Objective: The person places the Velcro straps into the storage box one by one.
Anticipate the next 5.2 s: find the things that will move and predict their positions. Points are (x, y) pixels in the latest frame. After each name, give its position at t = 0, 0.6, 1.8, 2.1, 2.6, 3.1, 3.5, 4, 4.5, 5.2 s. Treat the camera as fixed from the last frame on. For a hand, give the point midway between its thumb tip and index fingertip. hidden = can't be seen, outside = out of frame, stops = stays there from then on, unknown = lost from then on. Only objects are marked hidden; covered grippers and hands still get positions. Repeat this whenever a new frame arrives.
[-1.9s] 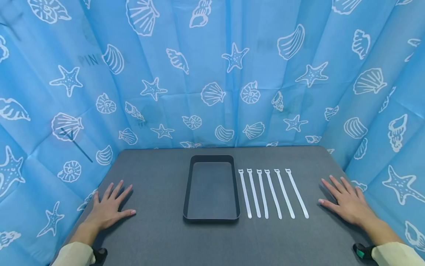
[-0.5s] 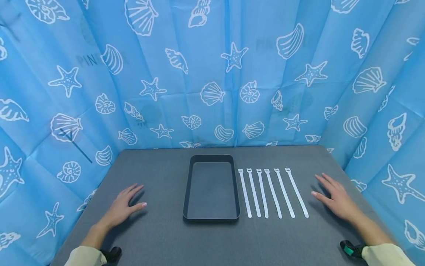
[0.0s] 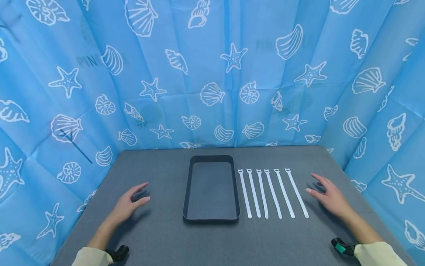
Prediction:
left hand: (151, 191) (160, 187) (185, 185) (187, 186) (190, 190) stops
right hand: (313, 183) (308, 181) (300, 182) (300, 183) (300, 183) (299, 183) (297, 185) (296, 185) (296, 185) (296, 178)

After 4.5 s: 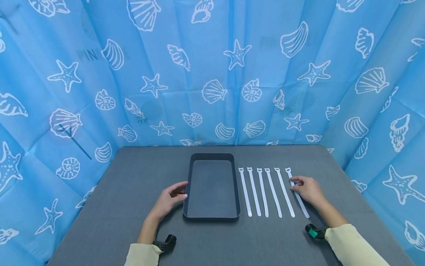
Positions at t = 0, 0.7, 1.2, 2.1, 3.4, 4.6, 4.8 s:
white Velcro strap: (297, 193) (298, 190) (294, 184) (276, 179) (243, 180) (218, 180) (215, 184)
right hand: (297, 184) (297, 178) (292, 172) (274, 166) (241, 168) (218, 168) (215, 172)

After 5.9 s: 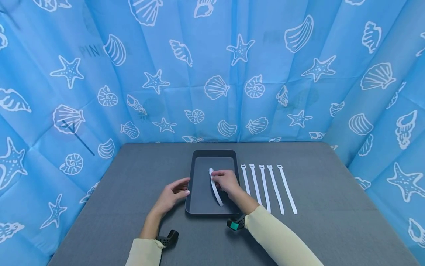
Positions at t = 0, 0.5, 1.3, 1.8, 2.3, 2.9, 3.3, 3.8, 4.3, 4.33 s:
white Velcro strap: (214, 188) (211, 188) (209, 186) (210, 186) (209, 186) (200, 185) (197, 184) stops
right hand: (216, 176) (214, 177) (212, 178) (213, 179) (213, 181) (205, 180) (202, 179) (200, 179) (200, 175) (201, 175)

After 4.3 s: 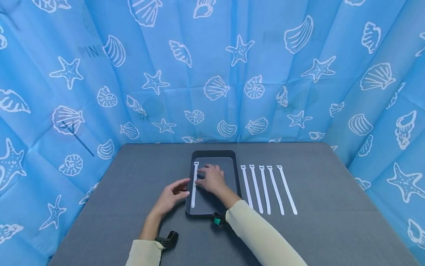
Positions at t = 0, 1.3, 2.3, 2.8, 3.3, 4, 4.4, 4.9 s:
right hand: (201, 176) (238, 173) (277, 185) (285, 184) (288, 183) stops

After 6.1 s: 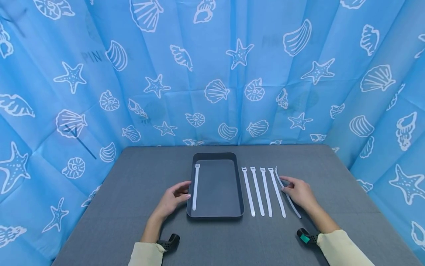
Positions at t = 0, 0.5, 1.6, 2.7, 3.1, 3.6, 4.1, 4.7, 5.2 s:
white Velcro strap: (286, 193) (286, 192) (291, 192) (278, 181) (269, 178) (255, 174) (240, 177) (223, 181) (219, 185)
right hand: (287, 184) (287, 183) (292, 180) (278, 166) (268, 162) (255, 160) (240, 163) (225, 167) (222, 170)

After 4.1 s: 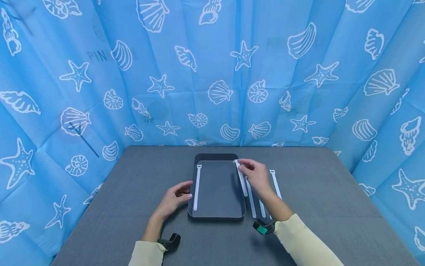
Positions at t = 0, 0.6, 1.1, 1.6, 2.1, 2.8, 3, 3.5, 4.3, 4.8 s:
white Velcro strap: (242, 178) (225, 182) (220, 185) (218, 187) (217, 186) (216, 188) (215, 188) (209, 188) (204, 187) (203, 187)
right hand: (242, 164) (227, 167) (224, 171) (222, 176) (220, 179) (220, 183) (219, 184) (214, 183) (209, 182) (208, 182)

